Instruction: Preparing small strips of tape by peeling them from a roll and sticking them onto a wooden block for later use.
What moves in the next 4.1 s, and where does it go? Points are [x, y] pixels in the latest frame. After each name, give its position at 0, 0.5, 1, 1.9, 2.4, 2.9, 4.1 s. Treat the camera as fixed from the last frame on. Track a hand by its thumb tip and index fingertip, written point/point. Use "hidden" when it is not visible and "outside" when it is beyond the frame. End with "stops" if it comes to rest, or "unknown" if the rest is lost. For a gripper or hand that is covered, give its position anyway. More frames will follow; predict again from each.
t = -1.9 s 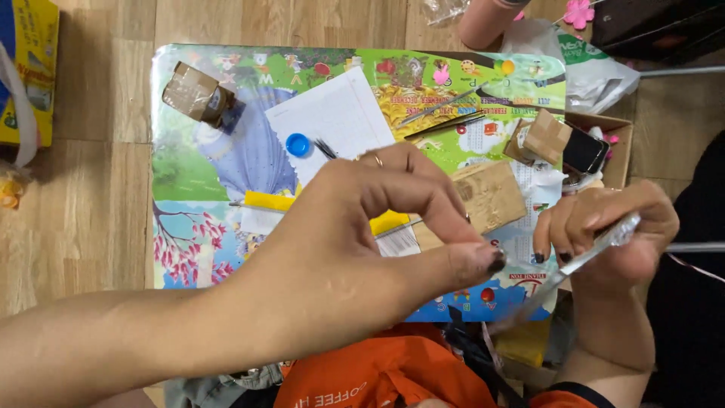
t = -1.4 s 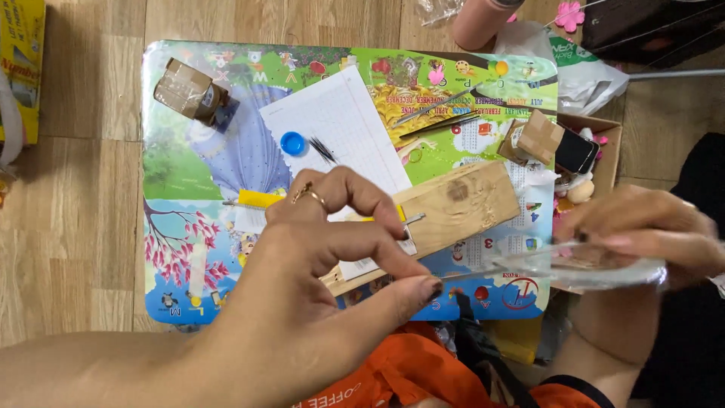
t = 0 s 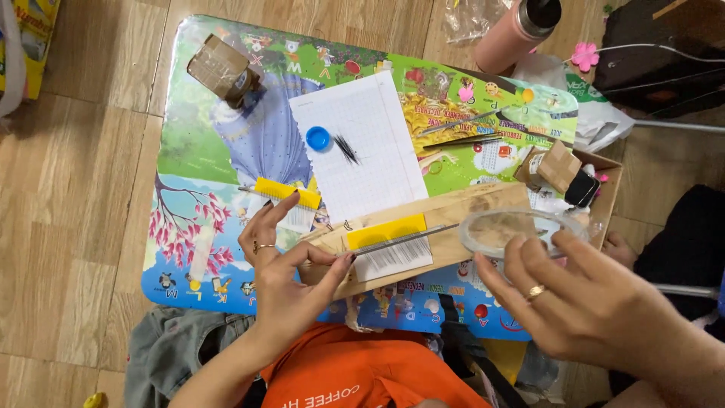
thin grey tape roll: [523, 235] [508, 224] [514, 231] [523, 230] [524, 230] [505, 229] [505, 225]
left hand: [347, 253]/[337, 266] [349, 248]/[337, 264] [348, 248]/[333, 251] [362, 251]/[353, 232] [353, 254]/[342, 263] [343, 249]/[334, 261] [348, 247]/[330, 261]
right hand: [509, 280]/[477, 255] [497, 259]/[469, 241] [523, 242]/[486, 223] [536, 253]/[508, 234] [496, 262]/[468, 236] [483, 268]/[455, 244] [460, 259]/[461, 239]

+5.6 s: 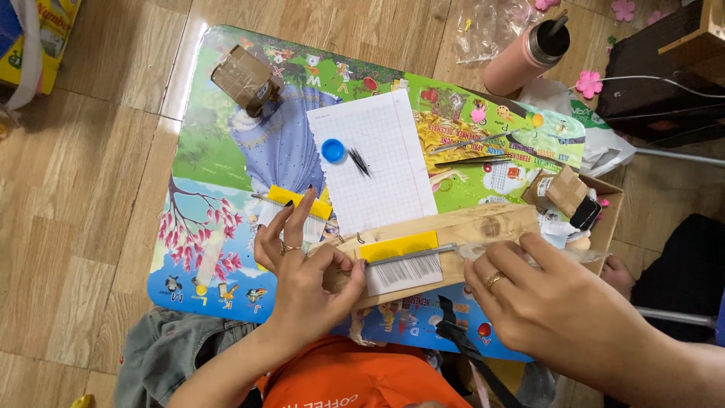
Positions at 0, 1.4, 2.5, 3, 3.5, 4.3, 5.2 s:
thin grey tape roll: [521, 252] [519, 253] [519, 256] [522, 256] [528, 258] [545, 249] [534, 241]
left hand: [355, 259]/[344, 272] [358, 264]/[351, 257] [367, 265]/[389, 265] [391, 309]/[409, 248] [420, 331]/[453, 256] [484, 258]/[481, 250] [483, 252]/[494, 248]
right hand: [496, 284]/[466, 258] [497, 291]/[468, 259] [481, 292]/[469, 266] [486, 293]/[472, 270] [490, 300]/[479, 271] [509, 277]/[499, 259] [542, 159]/[538, 165]

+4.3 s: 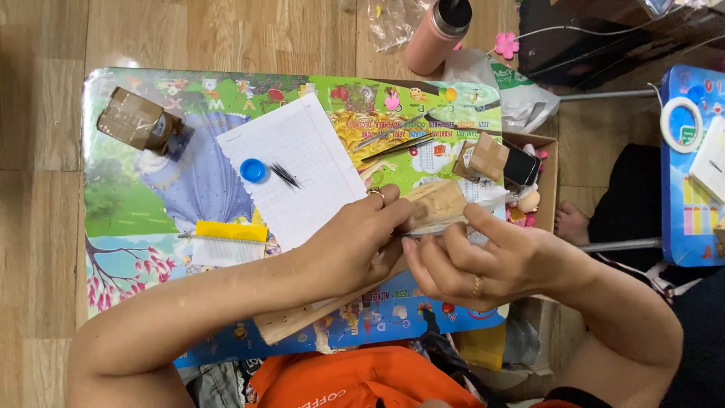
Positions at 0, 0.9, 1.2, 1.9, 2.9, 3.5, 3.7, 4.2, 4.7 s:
thin grey tape roll: [453, 223] [449, 217] [450, 231] [438, 198] [424, 190] [436, 196] [448, 192] [456, 185] [457, 194]
left hand: [406, 244]/[399, 238] [406, 238]/[413, 232] [408, 245]/[412, 231] [415, 229]/[413, 220] [402, 206]/[409, 199] [411, 215]/[423, 196] [423, 220]/[439, 199] [426, 211]/[434, 216] [427, 212]/[443, 202]
right hand: [423, 260]/[409, 245] [456, 132]/[455, 137] [438, 114]/[438, 111] [480, 276]/[484, 255] outside [518, 237]/[518, 235] [511, 238]/[519, 234] [534, 233]/[532, 232] [536, 247]/[545, 241]

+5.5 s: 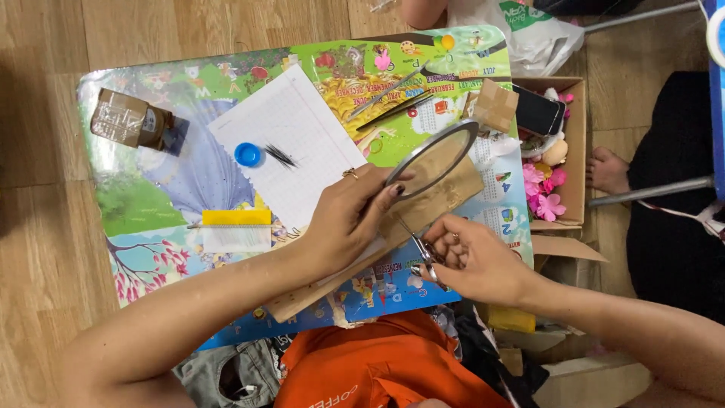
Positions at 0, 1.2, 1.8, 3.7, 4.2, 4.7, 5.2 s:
thin grey tape roll: [432, 160] [442, 162] [429, 148] [497, 202] stops
small metal scissors: [420, 248] [413, 244] [441, 255] hidden hidden hidden hidden
left hand: [392, 183]/[414, 174] [394, 185]/[411, 171] [385, 178]/[406, 170] [296, 256]/[300, 222] [307, 258]/[305, 229] [294, 265]/[285, 255] [292, 261]/[284, 240]
right hand: [429, 273]/[424, 242] [415, 255]/[414, 246] [443, 276]/[445, 243] [383, 195]/[385, 169] [391, 170]/[381, 164] [370, 217]/[367, 208] [360, 240]/[345, 240]

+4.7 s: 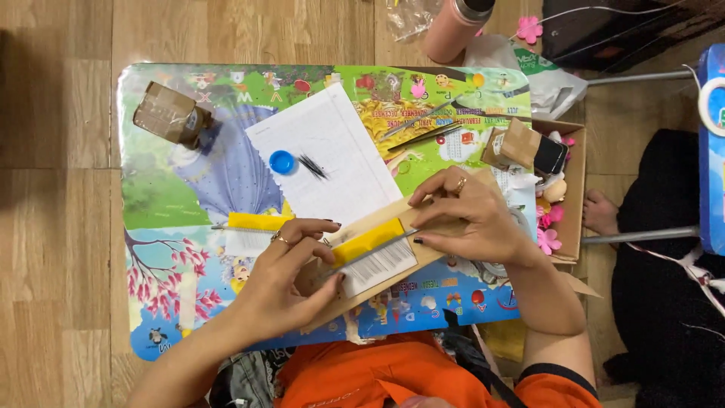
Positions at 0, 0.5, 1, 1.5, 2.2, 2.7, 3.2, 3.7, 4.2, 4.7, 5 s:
left hand: [338, 274]/[330, 263] [332, 271]/[328, 249] [332, 266]/[347, 242] [331, 267]/[346, 242] [327, 264]/[343, 239] [330, 263]/[346, 240] [332, 263]/[346, 243] [330, 262]/[346, 243] [331, 261]/[346, 242] [330, 260]/[345, 240] [333, 260]/[347, 235]
right hand: [416, 235]/[414, 225] [410, 255]/[394, 255] [401, 257]/[383, 255] [380, 263]/[365, 265] [355, 272]/[339, 276] [356, 273]/[337, 276] [394, 256]/[374, 259] [416, 244]/[396, 243] [421, 238]/[403, 236] [411, 252]/[398, 236] [407, 236]/[392, 217]

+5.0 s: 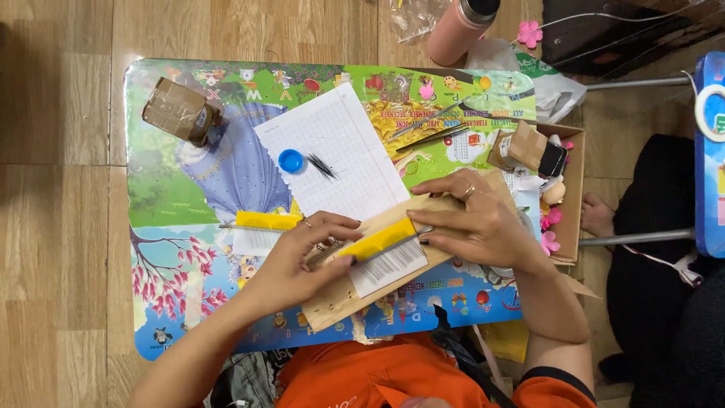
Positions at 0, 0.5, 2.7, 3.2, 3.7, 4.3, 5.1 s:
white eyelash card with yellow strip: [382, 256] [381, 257] hidden [449, 154] [438, 141] [451, 148] [444, 155]

